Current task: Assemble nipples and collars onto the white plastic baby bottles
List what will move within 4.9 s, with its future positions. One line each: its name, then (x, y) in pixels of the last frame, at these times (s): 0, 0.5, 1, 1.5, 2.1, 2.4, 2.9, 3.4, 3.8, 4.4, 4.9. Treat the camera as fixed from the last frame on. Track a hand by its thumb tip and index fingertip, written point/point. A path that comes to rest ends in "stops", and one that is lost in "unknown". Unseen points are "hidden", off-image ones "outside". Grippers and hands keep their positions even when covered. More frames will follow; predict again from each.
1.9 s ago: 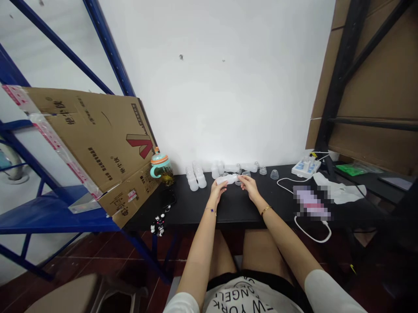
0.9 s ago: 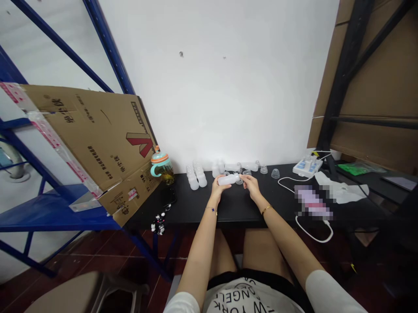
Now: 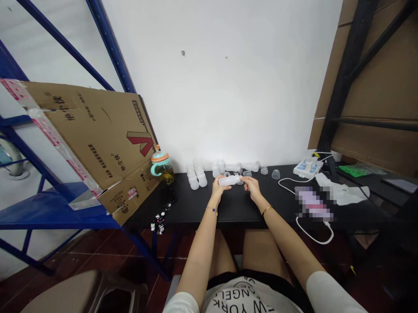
left hand: (231, 187)/(225, 178) (229, 178)/(230, 180) (232, 181)/(234, 182) (235, 182)/(234, 183) (237, 184)/(233, 184) (237, 184)/(233, 184) (235, 182)/(232, 183) (237, 184)/(232, 185) (235, 182)/(232, 184) (234, 182)/(231, 182) (225, 176)/(228, 182)

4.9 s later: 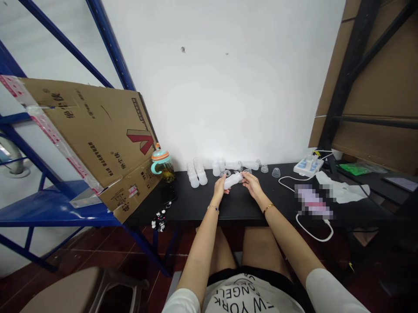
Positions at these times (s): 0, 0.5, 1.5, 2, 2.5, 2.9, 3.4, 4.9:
left hand: (226, 174)/(229, 180) (239, 186)/(233, 182) (233, 180)/(231, 177) (232, 183)/(228, 179) (231, 181)/(223, 175) (223, 175)/(219, 173) (225, 176)/(221, 173) (228, 182)/(226, 174)
right hand: (242, 173)/(242, 174) (245, 172)/(244, 173) (235, 180)/(234, 177) (237, 180)/(236, 176) unknown

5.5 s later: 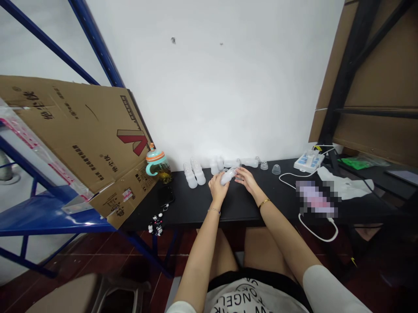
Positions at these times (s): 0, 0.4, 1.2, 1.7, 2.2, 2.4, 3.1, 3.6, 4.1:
white plastic baby bottle: (227, 177) (230, 178) (232, 184) (231, 180) (231, 180) (232, 181) stops
left hand: (227, 181)/(225, 173) (234, 182)/(229, 174) (234, 182)/(228, 173) (235, 182)/(231, 174) (235, 182)/(232, 175) stops

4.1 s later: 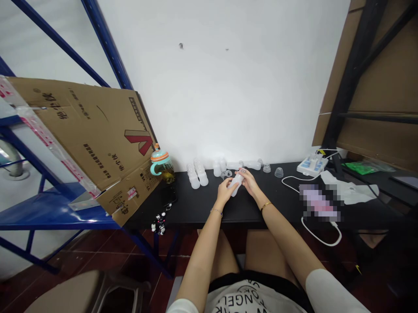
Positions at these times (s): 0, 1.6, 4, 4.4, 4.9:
white plastic baby bottle: (236, 184) (234, 180) (230, 178) stops
clear dome bottle cap: (240, 177) (241, 174) (229, 175) stops
left hand: (238, 183)/(235, 179) (238, 184)/(233, 178) (233, 180)/(225, 169) (233, 180)/(225, 169) unknown
right hand: (240, 171)/(239, 169) (244, 169)/(237, 171) (234, 179)/(229, 171) stops

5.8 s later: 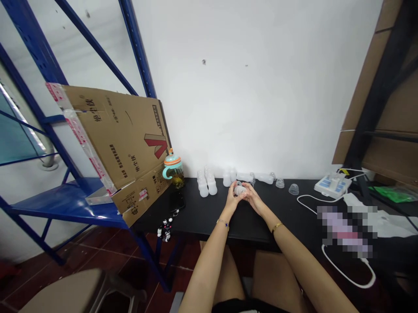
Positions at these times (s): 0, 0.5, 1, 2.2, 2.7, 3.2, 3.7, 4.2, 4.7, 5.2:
white plastic baby bottle: (240, 190) (236, 191) (226, 190) (208, 192) stops
clear dome bottle cap: (239, 189) (237, 188) (227, 179) (206, 184) stops
left hand: (245, 193)/(237, 182) (238, 186)/(229, 182) (220, 187)/(220, 186) (211, 195)/(212, 194) (243, 182)/(244, 182) (238, 186)/(240, 187) (239, 186)/(240, 187) (241, 186)/(241, 187) (243, 179)/(244, 180) (244, 181)/(242, 183)
right hand: (245, 190)/(242, 184) (241, 192)/(238, 183) (224, 193)/(224, 186) (219, 194)/(218, 189) (261, 184)/(258, 182) (254, 182)/(251, 179) (254, 184)/(250, 182) (251, 186)/(249, 185) (248, 179)/(248, 183) (244, 180)/(244, 182)

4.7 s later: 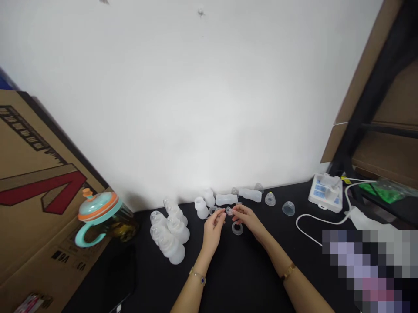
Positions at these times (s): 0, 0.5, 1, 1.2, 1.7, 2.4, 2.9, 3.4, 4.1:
clear silicone nipple: (229, 211) (227, 215) (229, 217) (236, 212) (240, 206) (240, 207) (241, 208) (241, 207) (232, 215)
translucent collar ring: (237, 228) (237, 228) (237, 228) (237, 228) (233, 219) (219, 211) (222, 214) (218, 213) (223, 213)
left hand: (225, 214)/(226, 209) (226, 215)/(224, 216) (230, 219)/(228, 220) (236, 226)/(231, 218) (232, 222)/(231, 220) (217, 212)/(217, 211) (223, 220)/(220, 207) (213, 210)/(221, 212) (218, 212)/(222, 211)
right hand: (232, 210)/(232, 212) (227, 216)/(227, 214) (230, 216)/(230, 215) (236, 211)/(234, 206) (244, 204)/(244, 203) (245, 204)/(245, 205) (243, 208)/(244, 206) (244, 204)/(241, 205) (231, 214)/(231, 214)

